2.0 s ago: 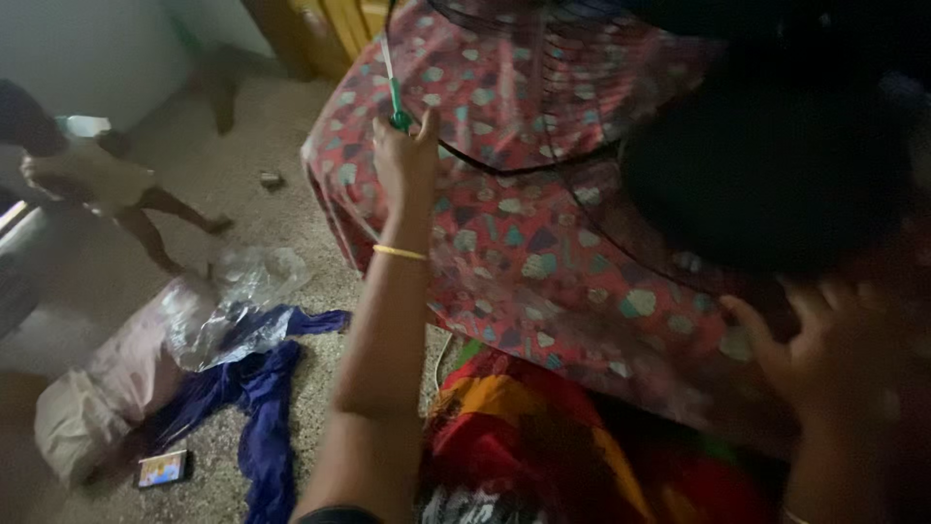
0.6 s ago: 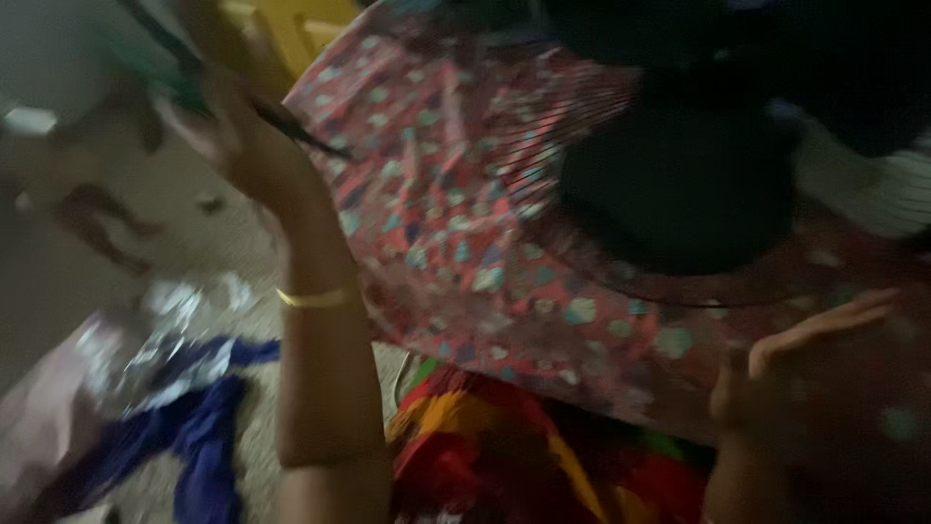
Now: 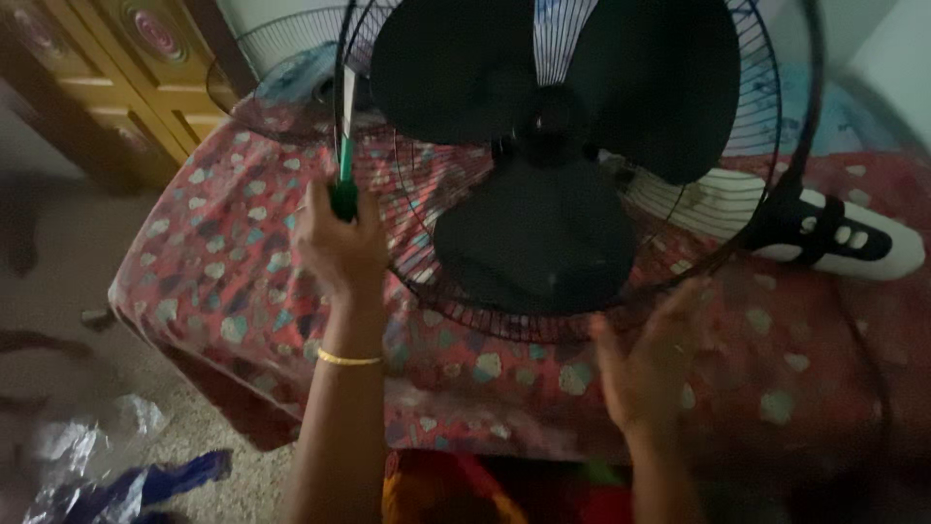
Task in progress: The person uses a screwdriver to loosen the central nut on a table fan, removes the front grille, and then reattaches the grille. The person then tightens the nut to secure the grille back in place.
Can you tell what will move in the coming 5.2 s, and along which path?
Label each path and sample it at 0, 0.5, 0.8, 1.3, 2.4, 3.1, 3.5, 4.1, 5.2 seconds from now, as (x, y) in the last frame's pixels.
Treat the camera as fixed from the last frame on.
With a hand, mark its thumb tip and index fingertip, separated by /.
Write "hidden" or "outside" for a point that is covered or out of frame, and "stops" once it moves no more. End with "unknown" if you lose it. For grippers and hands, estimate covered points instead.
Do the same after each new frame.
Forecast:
green-handled screwdriver: (346, 157) (323, 166) (319, 165) (325, 164) (327, 166) (325, 163) (326, 164) (339, 161) (321, 153)
black fan grille rim ring: (579, 95) (559, 101) (554, 94) (566, 105) (541, 126) (560, 117) (553, 122) (555, 113) (562, 114)
left hand: (352, 193)/(336, 185) (343, 188)/(329, 201) (340, 187)/(325, 186) (346, 189)/(329, 183) (342, 188)/(320, 185) (346, 179)/(328, 183) (342, 185)/(325, 185) (354, 185)/(338, 186) (339, 160)/(322, 158)
right hand: (600, 328)/(685, 286) (581, 322)/(670, 273) (581, 320)/(626, 298) (580, 329)/(620, 311) (592, 329)/(627, 303) (744, 263)/(829, 249) (802, 115)/(797, 113) (802, 75)/(767, 112) (786, 81)/(790, 118)

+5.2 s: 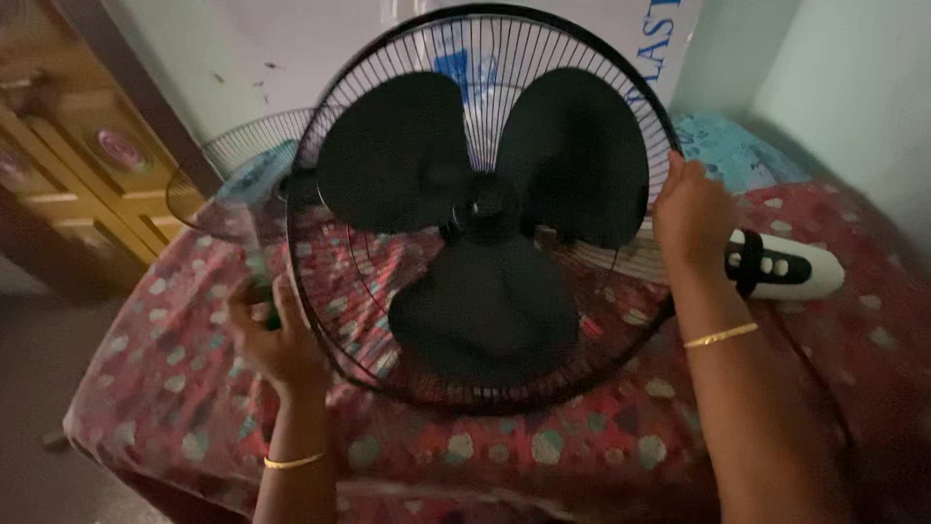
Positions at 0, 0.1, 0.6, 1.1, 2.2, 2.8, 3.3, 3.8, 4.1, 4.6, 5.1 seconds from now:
green-handled screwdriver: (259, 272) (213, 277) (308, 93) (305, 88) (245, 278) (279, 196) (344, 175) (399, 255) (442, 245) (419, 262) (454, 258)
black fan grille rim ring: (487, 207) (489, 210) (484, 210) (484, 206) (484, 213) (488, 175) (478, 160) (517, 128) (525, 134) (509, 144) (500, 147)
black three-blade fan propeller: (486, 207) (486, 207) (486, 207) (486, 207) (486, 207) (486, 207) (486, 207) (487, 174) (483, 182) stops
left hand: (278, 277)/(261, 276) (261, 254)/(242, 259) (316, 127)/(282, 139) (320, 113)/(287, 122) (291, 282)/(293, 307) (308, 209)/(286, 232) (339, 215)/(319, 208) (363, 228)/(344, 238) (428, 244)/(417, 259) (394, 254)/(388, 280) (460, 269)/(451, 280)
right hand: (675, 156)/(687, 184) (674, 157)/(683, 187) (673, 158)/(681, 192) (676, 156)/(669, 201) (680, 202)/(676, 218) (684, 187)/(692, 220) (592, 230)/(619, 187) (531, 274)/(542, 262) (590, 225)/(613, 173) (658, 221)/(636, 207) (528, 287)/(550, 205)

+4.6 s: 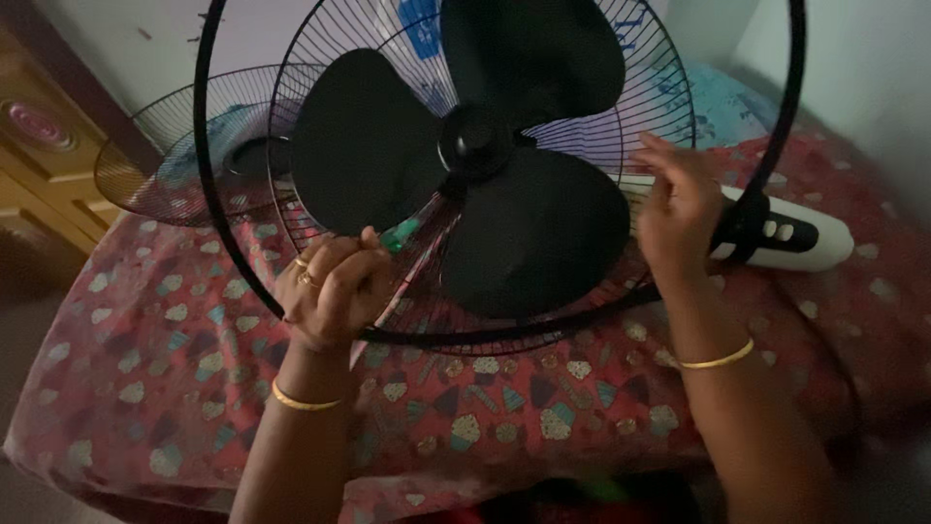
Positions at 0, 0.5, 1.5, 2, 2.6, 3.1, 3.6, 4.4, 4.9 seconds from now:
green-handled screwdriver: (404, 231) (444, 226) (470, 205) (450, 204) (422, 247) (301, 207) (404, 208) (430, 212) (439, 209)
black fan grille rim ring: (499, 90) (488, 94) (495, 92) (482, 90) (472, 97) (492, 92) (478, 105) (464, 120) (464, 121)
left hand: (374, 225)/(370, 255) (451, 237)/(442, 250) (460, 238)/(459, 214) (446, 227)/(434, 202) (385, 266)/(363, 244) (221, 264)/(217, 224) (423, 227)/(394, 217) (452, 248)/(434, 243) (457, 244)/(438, 239)
right hand: (660, 173)/(636, 159) (523, 252)/(544, 161) (536, 213)/(564, 146) (543, 204)/(564, 149) (508, 274)/(502, 210) (718, 133)/(745, 87) (513, 253)/(506, 205) (570, 183)/(574, 161) (566, 185)/(577, 157)

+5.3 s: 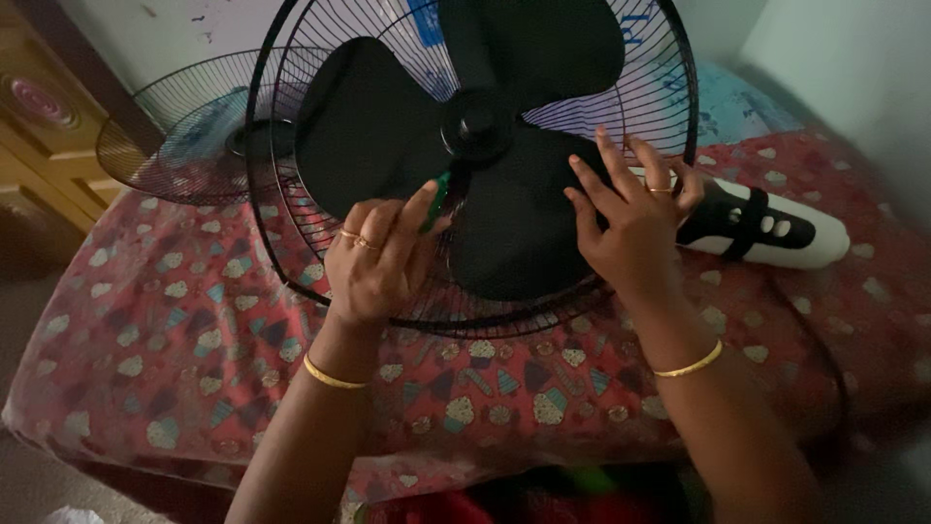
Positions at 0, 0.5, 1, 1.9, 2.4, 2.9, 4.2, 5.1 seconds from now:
green-handled screwdriver: (439, 196) (442, 183) (451, 186) (431, 234) (433, 231) (405, 220) (465, 227) (444, 204)
left hand: (443, 216)/(430, 185) (437, 207)/(452, 192) (437, 230)/(464, 226) (411, 261)/(392, 249) (404, 249)/(381, 231) (372, 258)/(351, 245) (439, 255)/(451, 250) (420, 233)/(432, 226)
right hand: (570, 188)/(576, 163) (571, 186)/(577, 161) (574, 182)/(579, 161) (666, 148)/(728, 96) (509, 260)/(508, 201) (635, 170)/(635, 122) (536, 218)/(566, 172) (552, 200)/(565, 216)

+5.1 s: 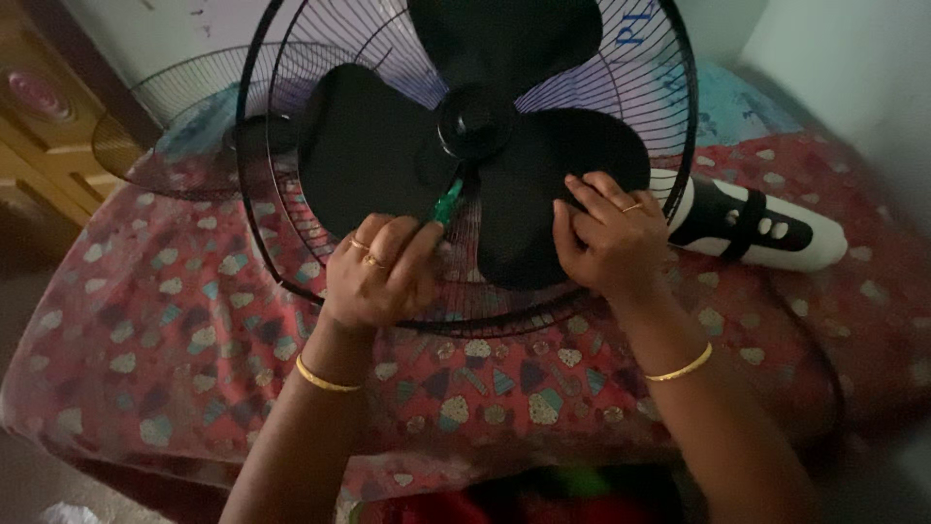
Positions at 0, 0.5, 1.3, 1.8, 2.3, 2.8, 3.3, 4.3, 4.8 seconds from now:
green-handled screwdriver: (448, 202) (446, 217) (428, 209) (372, 258) (270, 475) (390, 438) hidden hidden hidden
black fan grille rim ring: (465, 114) (480, 113) (473, 102) (446, 111) (440, 132) (477, 135) (482, 140) (482, 140) (493, 119)
left hand: (424, 232)/(436, 225) (460, 239)/(441, 226) (448, 247)/(447, 224) (356, 309)/(337, 310) (157, 418)/(127, 405) (385, 330)/(330, 308) (253, 178)/(194, 162) (264, 33)/(260, 56) (272, 39)/(266, 47)
right hand: (559, 197)/(572, 214) (554, 195)/(574, 207) (545, 222)/(565, 152) (570, 233)/(615, 174) (527, 318)/(604, 269) (593, 322)/(656, 296) (581, 313)/(645, 290) (701, 88)/(697, 107) (701, 67)/(698, 97)

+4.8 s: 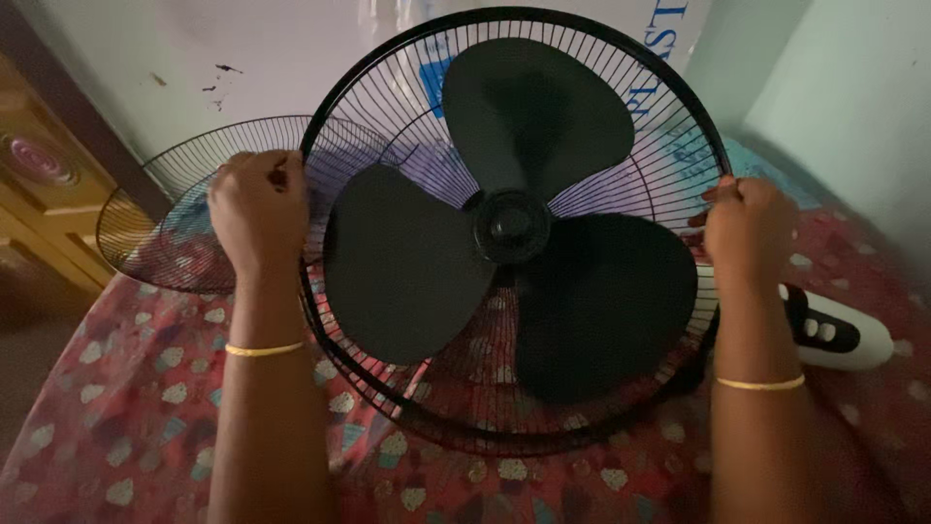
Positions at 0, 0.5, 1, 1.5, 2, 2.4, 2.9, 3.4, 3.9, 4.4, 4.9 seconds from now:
black fan grille rim ring: (515, 227) (514, 212) (502, 222) (501, 225) (505, 245) (502, 256) (503, 236) (501, 236) (520, 239) (515, 229) (512, 221)
left hand: (293, 156)/(287, 162) (323, 132)/(300, 116) outside (489, 16)/(486, 11) (314, 162)/(301, 144) (279, 257)/(282, 250) (292, 239)/(285, 234) (303, 115)/(302, 157) (335, 66)/(346, 118) (340, 89)/(347, 111) (366, 58)/(347, 68)
right hand: (727, 174)/(725, 202) (723, 173)/(718, 180) (725, 180)/(708, 190) (721, 181)/(715, 218) (707, 200)/(709, 222) (743, 189)/(736, 183) (731, 182)/(726, 201) (732, 185)/(730, 198) (733, 178)/(732, 179) (726, 174)/(737, 174) (722, 179)/(746, 180)

